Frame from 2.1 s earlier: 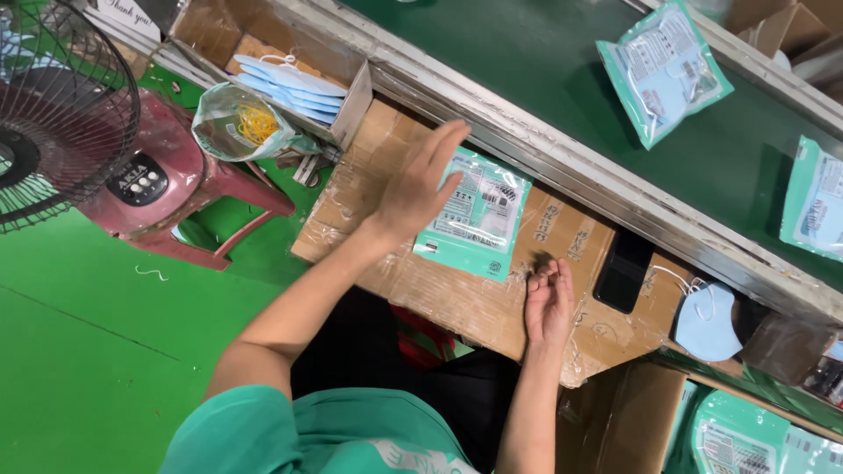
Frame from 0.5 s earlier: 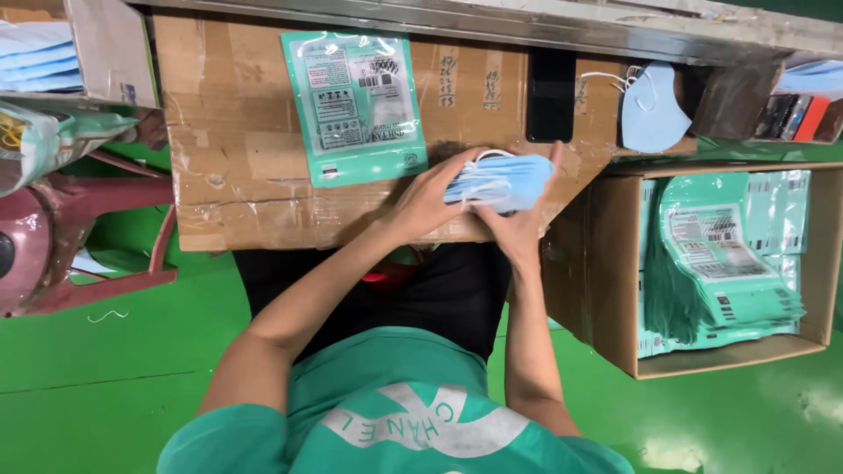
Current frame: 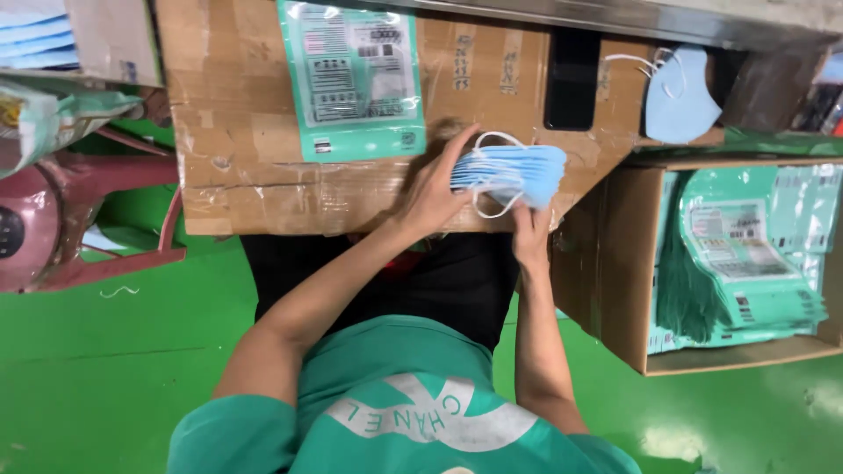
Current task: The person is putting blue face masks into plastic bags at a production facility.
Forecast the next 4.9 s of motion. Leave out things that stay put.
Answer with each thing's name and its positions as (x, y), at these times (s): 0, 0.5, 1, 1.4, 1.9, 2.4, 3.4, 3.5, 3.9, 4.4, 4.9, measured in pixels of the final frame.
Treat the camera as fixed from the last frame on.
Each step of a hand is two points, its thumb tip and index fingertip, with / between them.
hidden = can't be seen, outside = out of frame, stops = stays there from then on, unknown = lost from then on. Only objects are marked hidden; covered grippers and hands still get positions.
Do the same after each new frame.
stack of blue face masks: (511, 174) (453, 158) (435, 191) (473, 181) (468, 117) hidden hidden hidden hidden hidden hidden
green printed plastic bag: (353, 79) (358, 74) (385, 82) (468, 91) (452, 102) (484, 192) (452, 216) (456, 220) (443, 217) (551, 155) (735, 77)
left hand: (484, 196)/(474, 122) (375, 133)/(379, 118) (409, 141)/(407, 135) (418, 161)/(399, 133) (456, 180)/(451, 164) (479, 193)/(495, 160) (427, 185)/(432, 181) (432, 191)/(437, 188) (412, 177)/(414, 169) (412, 157)/(404, 115) (357, 151)/(305, 99)
right hand: (518, 192)/(529, 161) (492, 148)/(490, 126) (447, 169)/(451, 159) (499, 155)/(502, 156) (479, 179)/(471, 167) (468, 211)/(486, 199) (468, 219)/(477, 209) (467, 220)/(476, 210) (473, 224)/(481, 208) (618, 165)/(608, 160) (434, 146)/(446, 112)

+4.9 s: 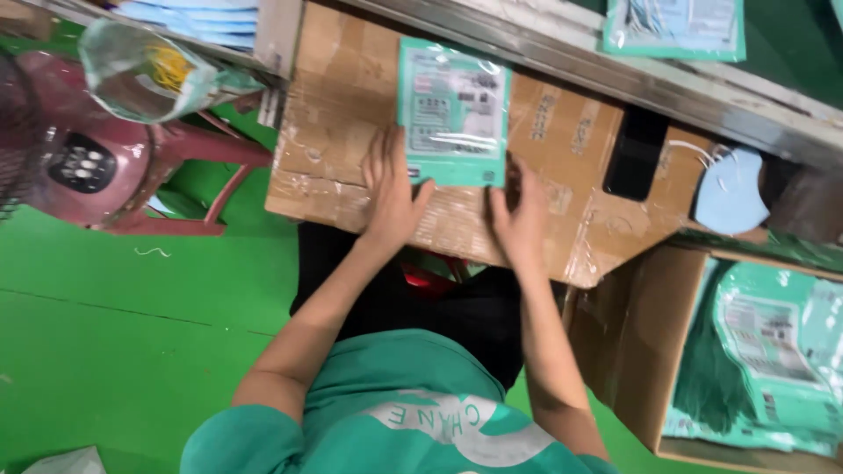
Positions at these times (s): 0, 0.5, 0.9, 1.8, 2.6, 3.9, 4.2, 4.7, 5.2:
green printed plastic bag: (776, 179) outside outside outside hidden hidden hidden hidden hidden
green plastic bag filled with masks: (674, 24) (664, 10) outside outside hidden hidden hidden hidden hidden
stack of blue face masks: outside outside outside outside outside outside (566, 75) (526, 214) (525, 214)
left hand: (425, 179)/(395, 126) (425, 178)/(396, 126) (435, 173)/(408, 124) (442, 177)/(426, 135) (442, 177)/(432, 136) outside (543, 119)/(581, 106) (503, 236)/(535, 176) (501, 246)/(525, 191)
right hand: (496, 187)/(513, 160) (685, 67)/(718, 0) outside outside unknown

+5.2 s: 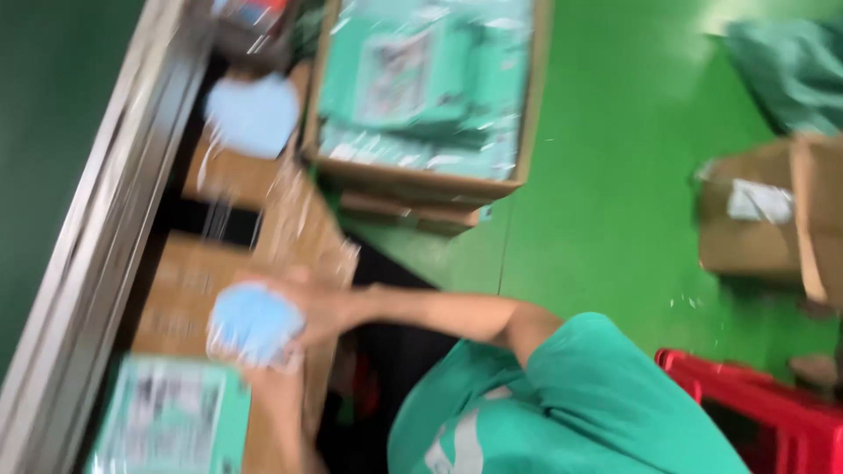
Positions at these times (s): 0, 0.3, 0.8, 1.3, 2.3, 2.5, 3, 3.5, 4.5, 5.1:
stack of blue face masks: (254, 324) (246, 325) (251, 273) (224, 395) (235, 405) (210, 392) (183, 378) hidden hidden hidden
green printed plastic bag: (171, 419) (171, 419) (117, 439) (102, 455) (92, 445) (121, 411) (98, 417) (175, 401) (181, 460) outside
left hand: (298, 333)/(228, 324) (293, 323)/(232, 315) (220, 398)/(200, 393) (211, 411)/(187, 407) (196, 416)/(175, 417) (251, 390)/(228, 390) (216, 380)/(211, 374) (287, 388)/(267, 381) (199, 438)/(195, 443) (244, 415)/(232, 416)
right hand: (282, 347)/(238, 281) (283, 339)/(249, 278) (276, 243)/(262, 226) (235, 353)/(225, 344) (244, 361)/(241, 341) (236, 356)/(220, 334) (244, 334)/(229, 324) (262, 331)/(255, 322) (260, 344)/(260, 336) (257, 398)/(245, 392)

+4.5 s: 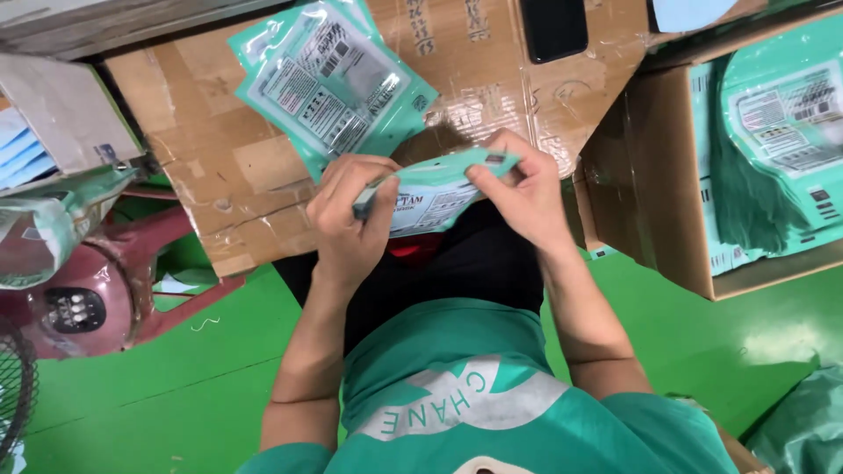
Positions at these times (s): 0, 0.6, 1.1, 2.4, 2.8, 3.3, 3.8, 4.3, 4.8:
green printed plastic bag: (435, 191) (460, 204) (451, 209) outside stops
green printed plastic bag: (337, 90) (337, 90) (337, 90) (346, 98) (332, 102) stops
left hand: (389, 173)/(385, 174) (420, 201)/(421, 191) (399, 183)/(398, 172) (349, 156)/(283, 123) (349, 159)/(285, 129) (340, 168)/(273, 143) (345, 168)/(279, 145) (205, 55)/outside outside
right hand: (473, 170)/(480, 165) (439, 202)/(442, 188) (471, 198)/(465, 161) (436, 127)/(434, 117) (409, 134)/(414, 94) (416, 134)/(418, 96) (428, 130)/(429, 91) (443, 116)/(446, 80) (461, 106)/(479, 62)

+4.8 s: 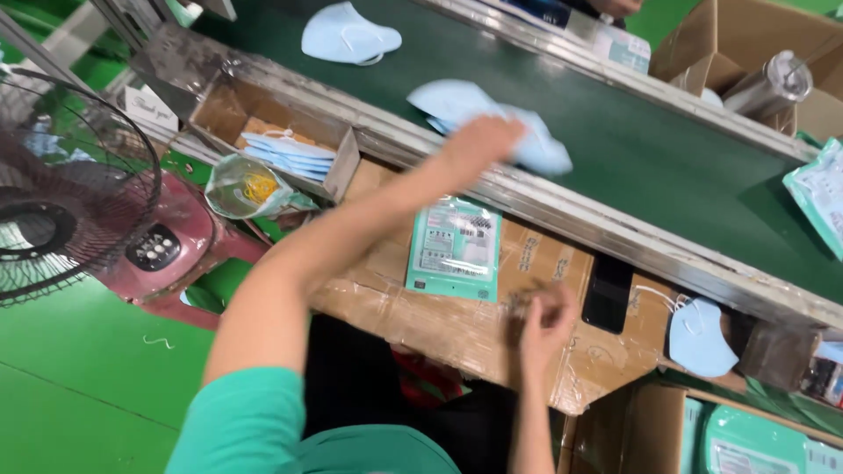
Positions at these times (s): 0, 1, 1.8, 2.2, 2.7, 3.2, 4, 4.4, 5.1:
stack of blue face masks: (490, 125) (563, 323) (556, 335) (550, 314) (480, 323) (490, 306) hidden hidden hidden
green printed plastic bag: (456, 248) (456, 248) (456, 248) (460, 239) (469, 242) (497, 257) (495, 316) (497, 342) (445, 326)
left hand: (509, 157)/(519, 139) (535, 341)/(556, 289) (528, 343)/(540, 293) (449, 284)/(461, 273) (471, 279)/(475, 272) (480, 307)/(471, 286) (518, 357)/(525, 352) (478, 335)/(474, 317) (462, 333)/(460, 321)
right hand: (534, 300)/(559, 284) (528, 345)/(610, 312) (549, 364)/(559, 347) (570, 329)/(576, 315) (496, 316)/(503, 312) (515, 308)/(530, 304) (525, 333)/(537, 315) (533, 334)/(541, 319) (502, 345)/(508, 338)

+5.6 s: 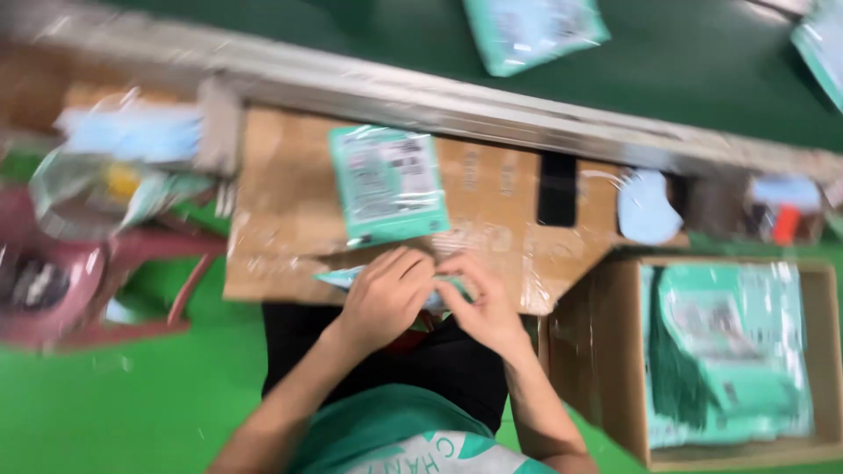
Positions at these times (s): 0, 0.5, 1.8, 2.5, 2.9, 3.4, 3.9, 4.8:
green printed plastic bag: (402, 284) (384, 259) hidden hidden hidden hidden hidden hidden
left hand: (435, 290)/(431, 279) (346, 222)/(345, 219) (427, 284)/(431, 280) (438, 282)/(440, 280) (432, 287)/(433, 285) (308, 152)/(300, 120) (263, 126)/(260, 90) (329, 3)/outside
right hand: (440, 283)/(442, 273) (487, 280)/(494, 246) (481, 221)/(484, 208) (483, 223)/(489, 206) (481, 224)/(486, 208) (479, 224)/(488, 206) (474, 225)/(483, 207) (483, 210)/(501, 186)

